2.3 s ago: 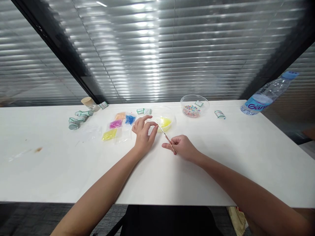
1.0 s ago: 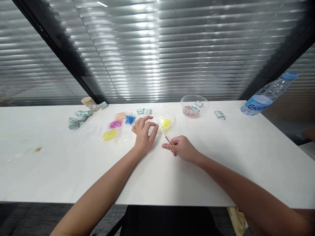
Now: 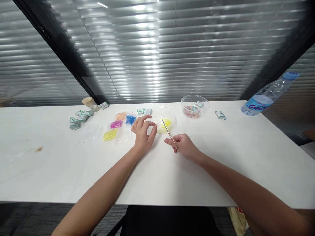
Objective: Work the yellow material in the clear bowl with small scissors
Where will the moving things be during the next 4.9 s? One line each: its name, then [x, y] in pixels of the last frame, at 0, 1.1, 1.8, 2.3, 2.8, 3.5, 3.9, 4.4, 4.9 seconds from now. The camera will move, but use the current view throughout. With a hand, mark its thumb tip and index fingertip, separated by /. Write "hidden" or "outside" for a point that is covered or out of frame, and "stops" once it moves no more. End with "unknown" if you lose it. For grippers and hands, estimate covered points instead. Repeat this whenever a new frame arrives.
small rose-gold scissors: [170, 136] [169, 136] [167, 131] [168, 130] [178, 127] [181, 125] [182, 125] [182, 125] [184, 124]
left hand: [155, 126]/[155, 127] [152, 124]/[152, 126] [149, 124]/[148, 115] [151, 126]/[148, 115] [154, 125]/[145, 113] [147, 120]/[148, 116] [149, 119]/[148, 120] [149, 118]/[150, 119] [145, 117]/[147, 118]
right hand: [164, 140]/[176, 149] [165, 140]/[172, 147] [169, 139]/[168, 142] [168, 137]/[173, 131] [173, 128]/[175, 130] [177, 126]/[176, 123] [178, 126]/[176, 122] [178, 128]/[176, 122] [178, 125]/[177, 126]

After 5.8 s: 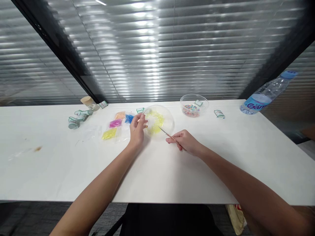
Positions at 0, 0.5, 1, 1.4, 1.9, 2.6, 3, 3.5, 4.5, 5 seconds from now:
left hand: [144, 115]/[145, 114] [146, 117]/[148, 115] [149, 118]/[150, 116] [149, 118]/[150, 116] [148, 117]/[148, 115] [145, 117]/[142, 110] [151, 122]/[149, 120] [155, 124]/[154, 124] stops
right hand: [165, 140]/[179, 146] [165, 141]/[181, 146] [165, 141]/[180, 146] [166, 142]/[177, 148] [165, 142]/[174, 148] [165, 140]/[165, 143] [165, 140]/[165, 143] [165, 140]/[164, 143] [166, 139]/[166, 142] [165, 140]/[167, 145]

